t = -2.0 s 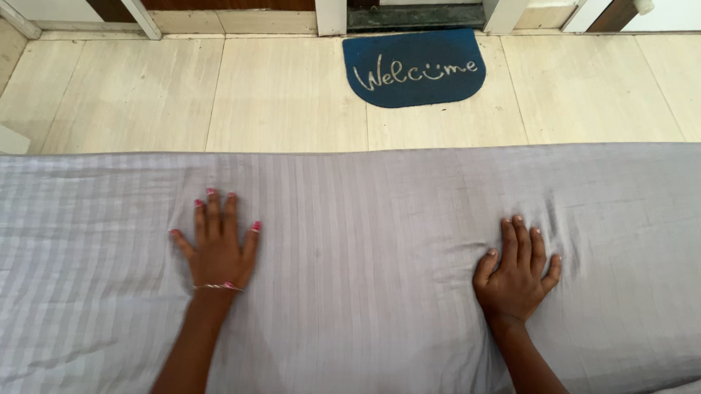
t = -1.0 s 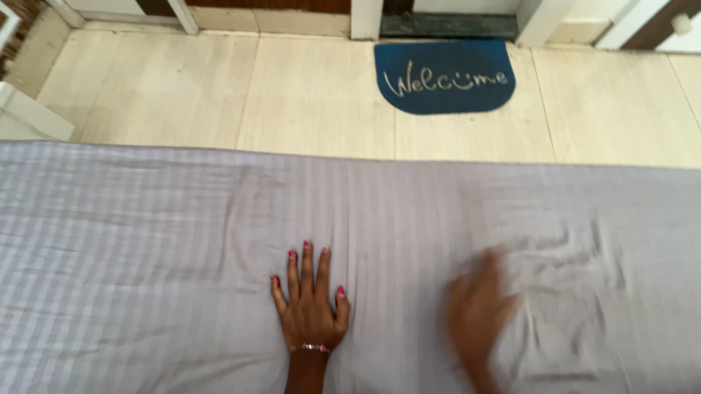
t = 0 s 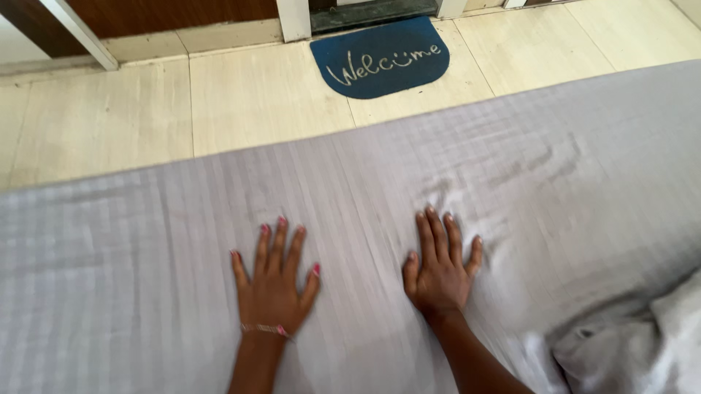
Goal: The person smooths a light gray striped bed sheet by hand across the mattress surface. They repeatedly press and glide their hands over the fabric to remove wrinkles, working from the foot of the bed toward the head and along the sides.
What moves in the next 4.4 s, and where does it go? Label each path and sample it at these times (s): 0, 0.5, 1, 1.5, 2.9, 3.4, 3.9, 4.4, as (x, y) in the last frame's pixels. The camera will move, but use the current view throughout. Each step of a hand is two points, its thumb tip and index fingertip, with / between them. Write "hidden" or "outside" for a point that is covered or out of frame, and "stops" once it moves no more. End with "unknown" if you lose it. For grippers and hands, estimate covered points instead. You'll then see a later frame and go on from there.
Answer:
light gray striped bed sheet: (361, 263) (364, 253) (347, 246) (348, 274) (344, 260) (346, 269) (346, 262) (347, 261)
left hand: (311, 266)/(295, 225) (396, 341)/(399, 292) (376, 339)/(372, 274) (308, 294)/(284, 250) (370, 350)/(353, 288) (268, 261)/(221, 233) (214, 255)/(175, 231) (346, 329)/(334, 282)
right hand: (414, 253)/(422, 214) (415, 251)/(432, 215) (413, 250)/(423, 214) (400, 272)/(408, 236) (421, 256)/(430, 222) (415, 263)/(422, 230) (419, 260)/(427, 227) (417, 258)/(423, 226)

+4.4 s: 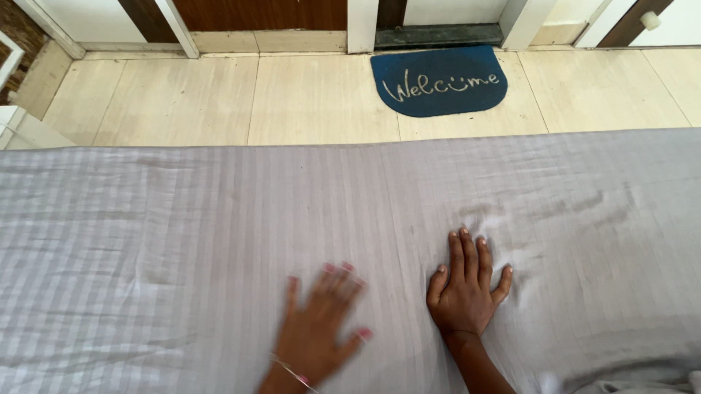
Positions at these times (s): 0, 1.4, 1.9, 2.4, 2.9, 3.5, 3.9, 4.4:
light gray striped bed sheet: (372, 263) (355, 261) (359, 259) (355, 255) (346, 269) (356, 310) (353, 252) (340, 223)
left hand: (365, 332)/(357, 282) (307, 338)/(293, 292) (307, 326)/(300, 273) (203, 261)/(177, 227) (244, 267)/(239, 225) (269, 296)/(280, 254) (263, 247)/(271, 207) (283, 197)/(292, 167)
right hand: (445, 267)/(454, 235) (439, 259)/(450, 226) (439, 260)/(449, 226) (441, 257)/(451, 225) (444, 272)/(455, 240) (507, 327)/(516, 292) (519, 253)/(526, 220) (379, 248)/(410, 223)

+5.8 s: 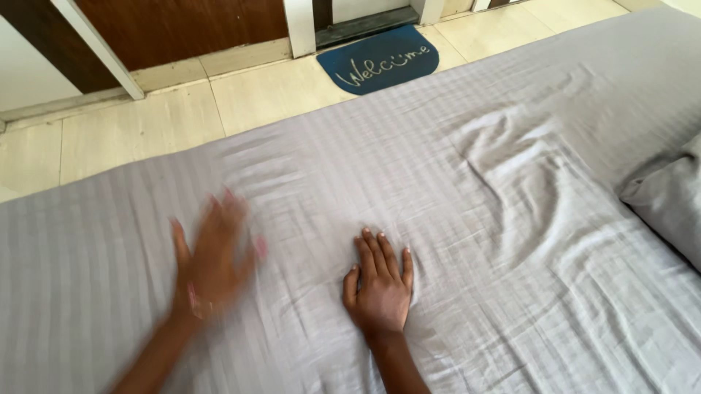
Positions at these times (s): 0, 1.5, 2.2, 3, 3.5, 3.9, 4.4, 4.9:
light gray striped bed sheet: (378, 213) (401, 238) (409, 237) (408, 253) (384, 242) (397, 245) (399, 245) (387, 240)
left hand: (257, 251)/(237, 208) (347, 289)/(333, 249) (346, 287)/(332, 245) (343, 290)/(331, 249) (342, 287)/(328, 247) (347, 298)/(332, 246) (340, 284)/(327, 245) (342, 287)/(329, 247)
right hand: (358, 267)/(360, 238) (417, 276)/(437, 236) (369, 315)/(399, 259) (470, 251)/(503, 231) (399, 255)/(416, 218) (310, 284)/(307, 250) (479, 216)/(513, 202) (395, 210)/(411, 178)

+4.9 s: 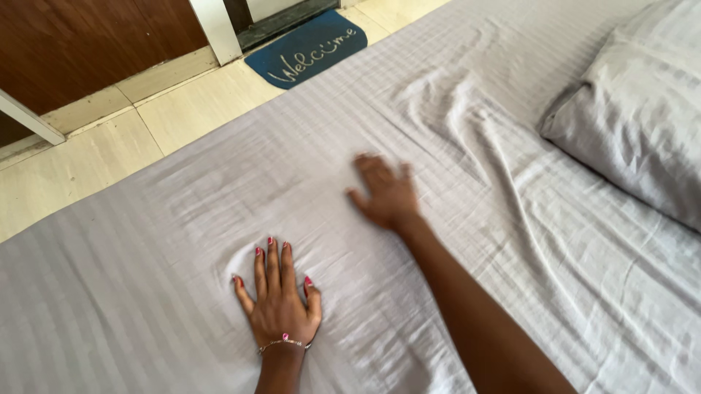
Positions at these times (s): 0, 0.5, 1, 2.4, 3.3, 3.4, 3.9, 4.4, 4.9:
light gray striped bed sheet: (345, 224) (377, 221) (400, 230) (467, 277) (472, 256) (465, 250) (485, 263) (453, 245) (417, 271)
left hand: (306, 282)/(284, 244) (294, 285)/(274, 249) (290, 281)/(274, 245) (441, 256)/(422, 215) (444, 173)/(432, 140) (425, 162)/(400, 133) (511, 204)/(509, 191) (555, 243)/(549, 223) (500, 284)/(505, 250)
right hand: (349, 193)/(360, 156) (499, 182)/(528, 162) (326, 287)/(327, 242) (563, 274)/(594, 255) (561, 269)/(591, 251) (557, 267)/(588, 248) (552, 275)/(584, 254) (555, 272)/(586, 254) (555, 298)/(577, 273)

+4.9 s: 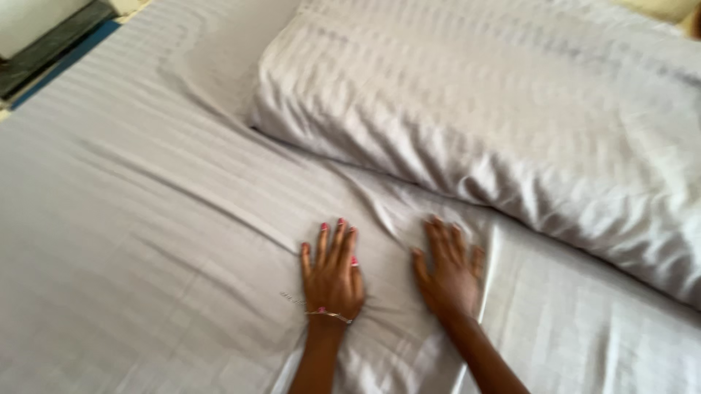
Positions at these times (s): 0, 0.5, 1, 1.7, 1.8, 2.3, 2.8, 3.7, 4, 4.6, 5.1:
light gray striped bed sheet: (279, 268) (412, 282) (463, 278) (468, 267) (521, 295) (543, 310) (536, 293) (543, 294) (541, 298) (580, 317) (629, 344)
left hand: (356, 259)/(355, 225) (381, 243)/(359, 208) (559, 355)/(587, 318) (574, 307)/(592, 282) (474, 229)/(499, 211) (550, 241)/(514, 221) (377, 164)/(347, 143) (385, 177)/(378, 166) (489, 224)/(460, 192) (562, 273)/(571, 232) (554, 267)/(550, 224)
right hand: (416, 254)/(433, 225) (597, 323)/(638, 300) (597, 322)/(637, 297) (595, 320)/(632, 295) (596, 318)/(633, 293) (613, 321)/(650, 294) (607, 316)/(645, 292) (613, 313)/(648, 288) (610, 310)/(645, 282) outside outside

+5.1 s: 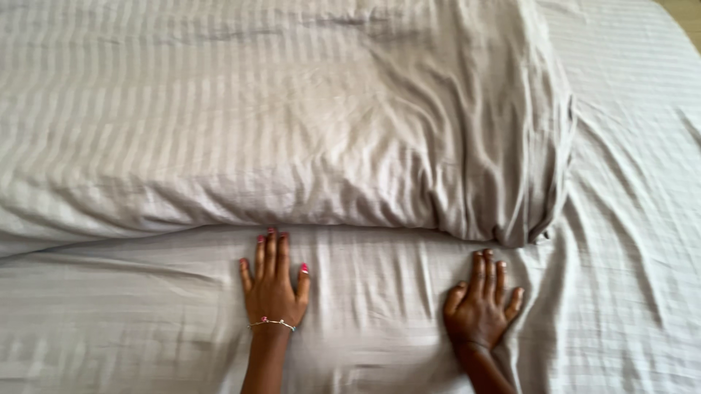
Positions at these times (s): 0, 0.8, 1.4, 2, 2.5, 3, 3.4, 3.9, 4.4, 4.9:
light gray striped bed sheet: (372, 301) (407, 290) (403, 293) (404, 299) (421, 293) (417, 293) (541, 297) (513, 294) (582, 293) (560, 291)
left hand: (301, 267)/(282, 233) (274, 258)/(237, 233) (246, 250)/(221, 231) (285, 243)/(272, 236) (405, 230)/(391, 238) (330, 247)/(325, 233) (431, 293)/(421, 256) (424, 288)/(414, 246) (582, 356)/(551, 294) (410, 230)/(375, 218)
right hand: (463, 284)/(480, 254) (463, 283)/(485, 252) (460, 288)/(480, 257) (462, 297)/(481, 267) (464, 295)/(481, 265) (466, 293)/(485, 262) (452, 288)/(474, 257) (618, 342)/(645, 316) stops

